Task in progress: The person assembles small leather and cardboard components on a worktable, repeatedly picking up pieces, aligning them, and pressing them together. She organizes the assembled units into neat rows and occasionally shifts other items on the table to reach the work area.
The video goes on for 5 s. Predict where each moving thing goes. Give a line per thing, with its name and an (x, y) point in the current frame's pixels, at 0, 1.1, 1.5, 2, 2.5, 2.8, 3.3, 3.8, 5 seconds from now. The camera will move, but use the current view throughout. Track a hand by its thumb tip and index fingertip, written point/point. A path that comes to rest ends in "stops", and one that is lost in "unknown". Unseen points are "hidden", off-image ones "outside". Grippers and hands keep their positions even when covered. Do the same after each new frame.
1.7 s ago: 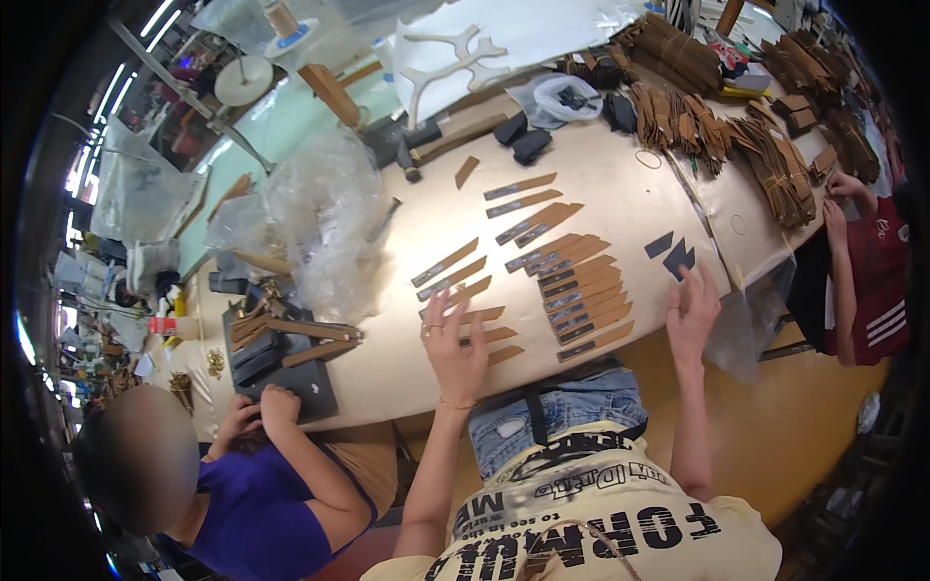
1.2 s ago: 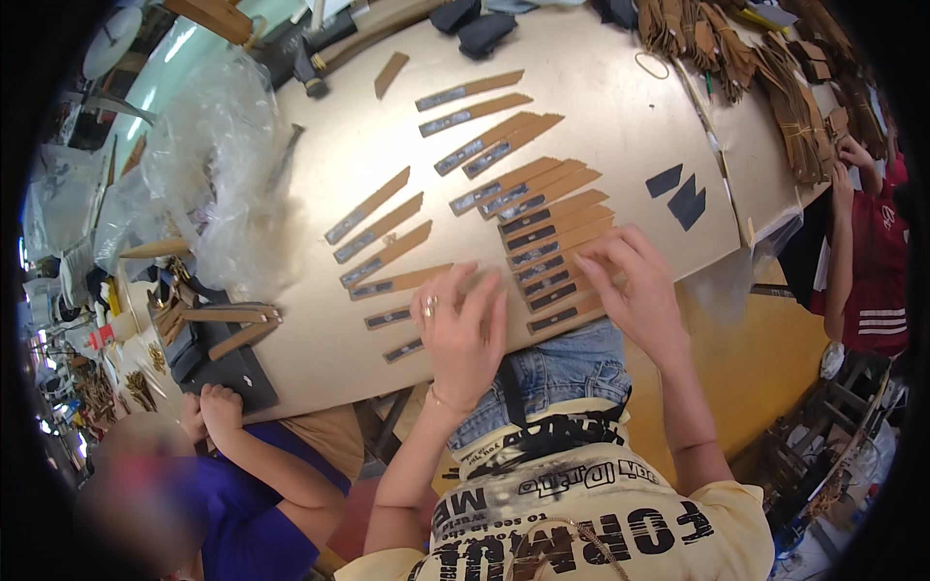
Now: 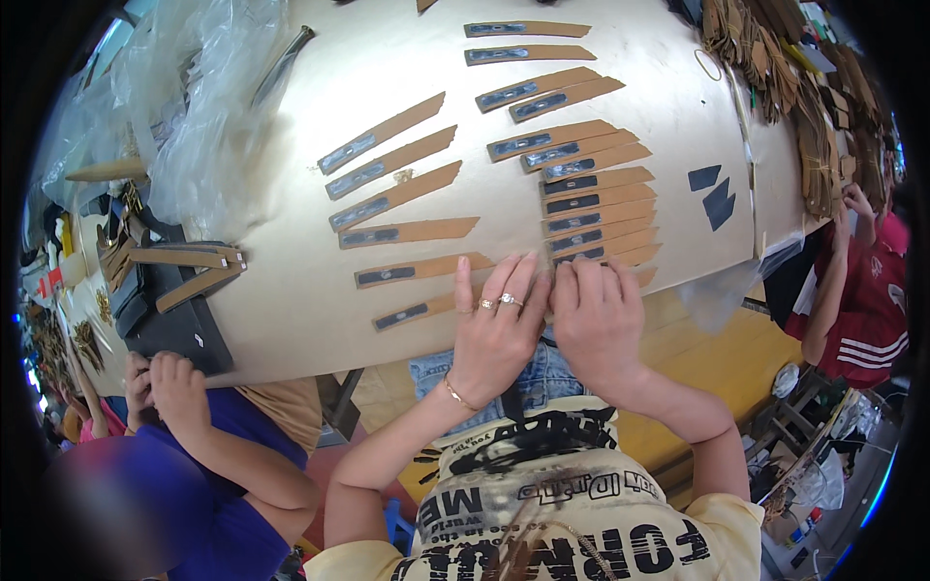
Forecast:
left hand: (532, 309)/(542, 279) (529, 303)/(545, 268) (526, 305)/(545, 267) (524, 309)/(544, 269) (515, 310)/(545, 270) (514, 309)/(546, 275) (528, 308)/(545, 275) (520, 309)/(541, 275) (519, 290)/(541, 256)
right hand: (561, 283)/(568, 272) (572, 257)/(578, 247) (593, 256)/(596, 245) (581, 252)/(577, 247) (583, 260)/(585, 250) (571, 255)/(572, 247) (606, 258)/(612, 251) (637, 236)/(649, 204) (570, 252)/(566, 233)

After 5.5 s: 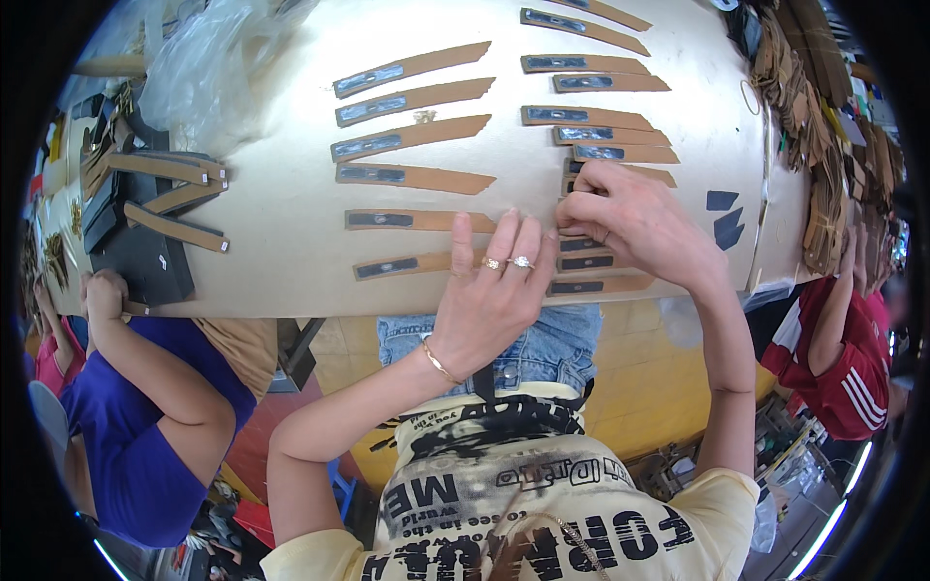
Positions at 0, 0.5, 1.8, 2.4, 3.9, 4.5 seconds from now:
left hand: (519, 269)/(546, 236) (521, 268)/(545, 235) (523, 263)/(540, 236) (562, 253)/(567, 215) (526, 243)/(548, 217) (515, 244)/(550, 216)
right hand: (576, 229)/(574, 219) (577, 228)/(580, 220) (723, 224)/(714, 211) (725, 207)/(716, 169) (578, 208)/(580, 200) (607, 215)/(606, 202)

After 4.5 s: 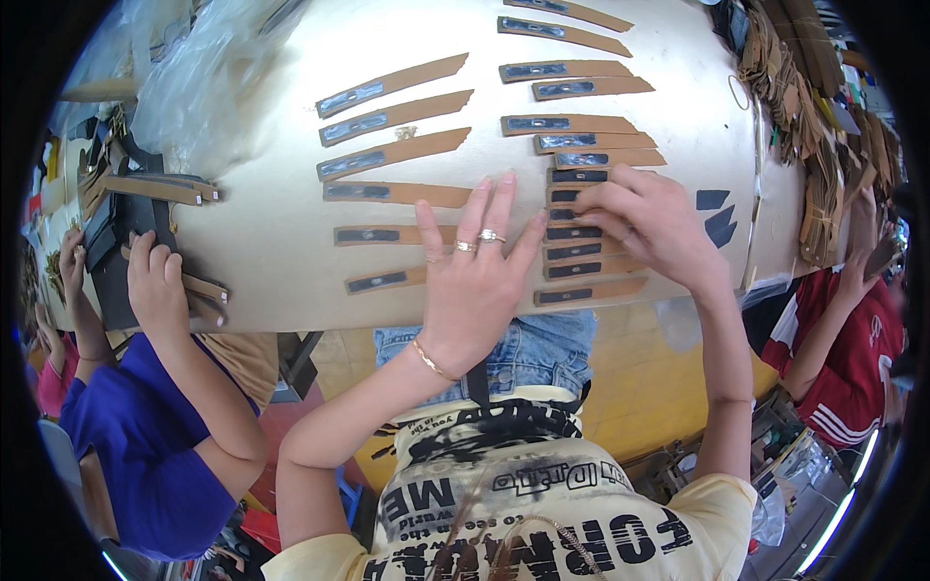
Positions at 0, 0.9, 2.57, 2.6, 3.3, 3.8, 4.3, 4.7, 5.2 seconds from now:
brown leather strip with dark patch: (593, 215) (593, 215) (593, 215) (593, 215) (585, 234) (605, 212) (593, 228) stops
left hand: (503, 253)/(538, 224) (508, 256)/(536, 235) (499, 264)/(536, 231) (498, 264)/(536, 231) (533, 257)/(544, 225) (564, 243)/(561, 231) (570, 258)/(578, 245) stops
right hand: (593, 220)/(592, 208) (565, 217)/(566, 208) (572, 219)/(573, 208) (571, 218)/(570, 207) (585, 230)/(588, 219) (612, 222)/(616, 212) (598, 259)/(598, 249) stops

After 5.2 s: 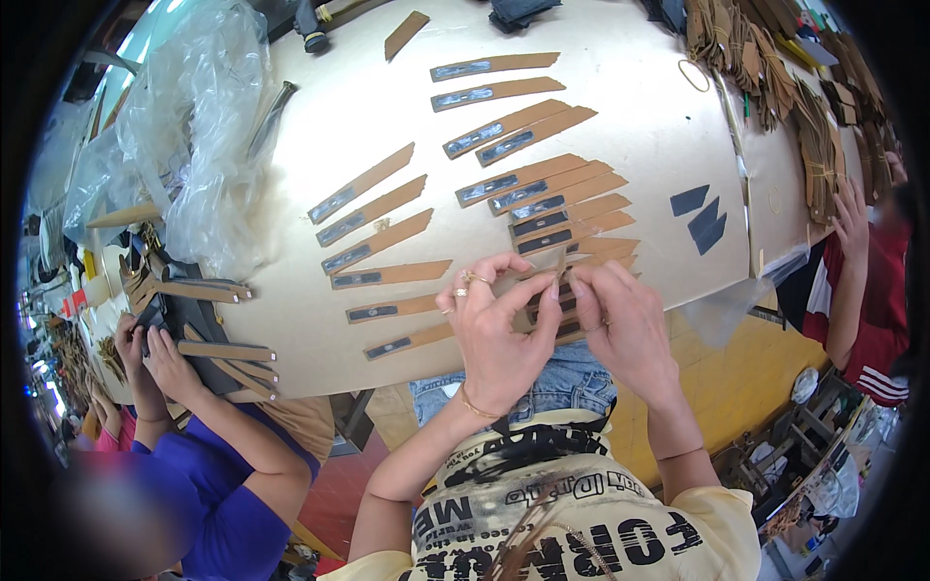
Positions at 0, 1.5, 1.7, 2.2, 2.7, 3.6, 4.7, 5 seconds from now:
brown leather strip with dark patch: (564, 263) (583, 252) stops
left hand: (549, 294)/(551, 283) (551, 299)/(533, 255) (552, 297)/(530, 253) (546, 295)/(527, 253) (538, 301)/(515, 249) (513, 230)/(504, 224) (531, 237)/(525, 232) (541, 240)/(535, 232)
right hand: (577, 290)/(577, 278) (586, 244)/(598, 251) (642, 216)/(652, 221) (582, 211)/(595, 203) (798, 284)/(796, 279) (741, 249)/(747, 238) (569, 227)/(574, 221) (560, 240)/(563, 229)

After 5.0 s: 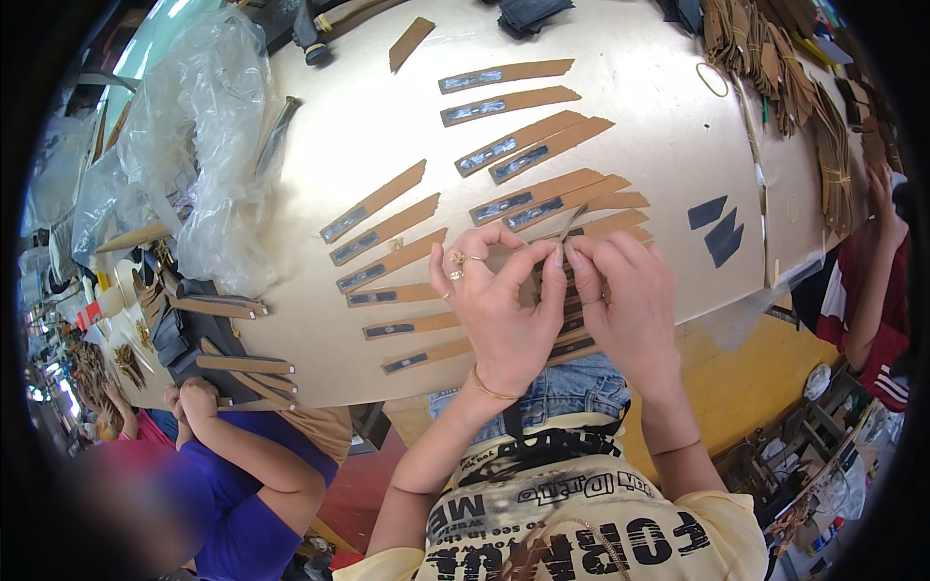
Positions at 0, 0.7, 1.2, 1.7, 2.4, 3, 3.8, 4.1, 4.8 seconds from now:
brown leather strip with dark patch: (564, 200) (564, 200) (564, 200) (564, 200) (564, 200) (564, 200) (593, 192) (594, 186) (592, 197)
left hand: (556, 257)/(550, 249) (549, 262)/(544, 253) (535, 256)/(527, 253) (516, 237)/(504, 236) (516, 234)/(511, 231) (529, 231)/(521, 232) (532, 225)/(527, 223) (543, 230)/(538, 226) (522, 232)/(520, 227)
right hand: (575, 258)/(579, 247) (582, 238)/(597, 232) (672, 188)/(678, 200) (608, 232)/(612, 226) (595, 233)/(581, 234) (593, 227)/(593, 216) (572, 219)/(573, 211) (570, 228)/(569, 222) (680, 197)/(681, 191)

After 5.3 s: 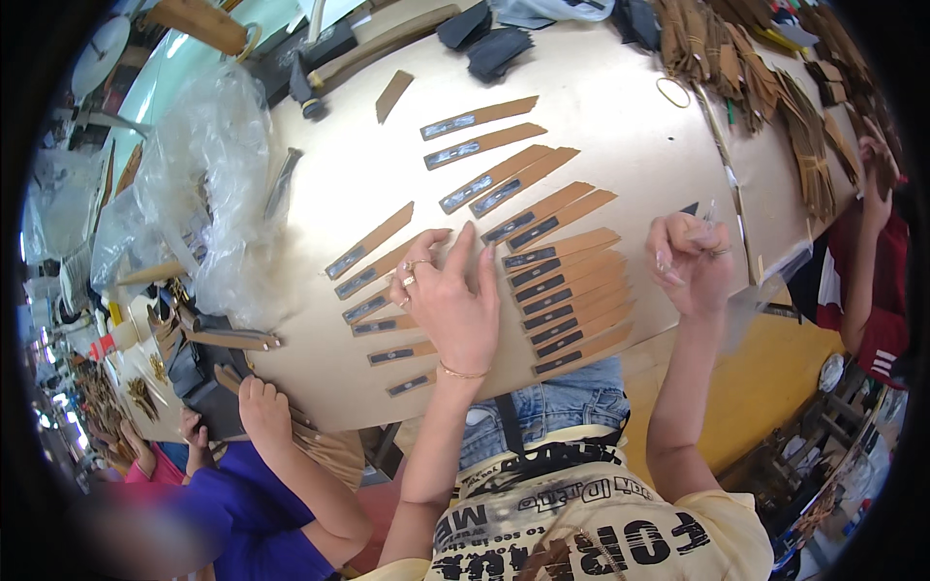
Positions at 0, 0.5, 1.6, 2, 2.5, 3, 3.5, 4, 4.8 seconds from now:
brown leather strip with dark patch: (536, 212) (525, 203) (554, 214) (558, 212) (528, 199) stops
left hand: (480, 254)/(469, 239) (468, 248)/(460, 244) (535, 269)/(496, 214) (526, 266)/(487, 217) (478, 244)/(460, 222) (486, 218)/(472, 216) (493, 221)/(480, 205) (508, 233)/(495, 228) (479, 226)/(463, 251)
right hand: (700, 231)/(696, 257) (763, 296)/(754, 299) (553, 275)/(555, 250) (566, 264)/(567, 251) (671, 206)/(662, 207) (596, 227)/(617, 235) (524, 223)/(524, 221) (527, 234)/(526, 222) (612, 179)/(615, 171)

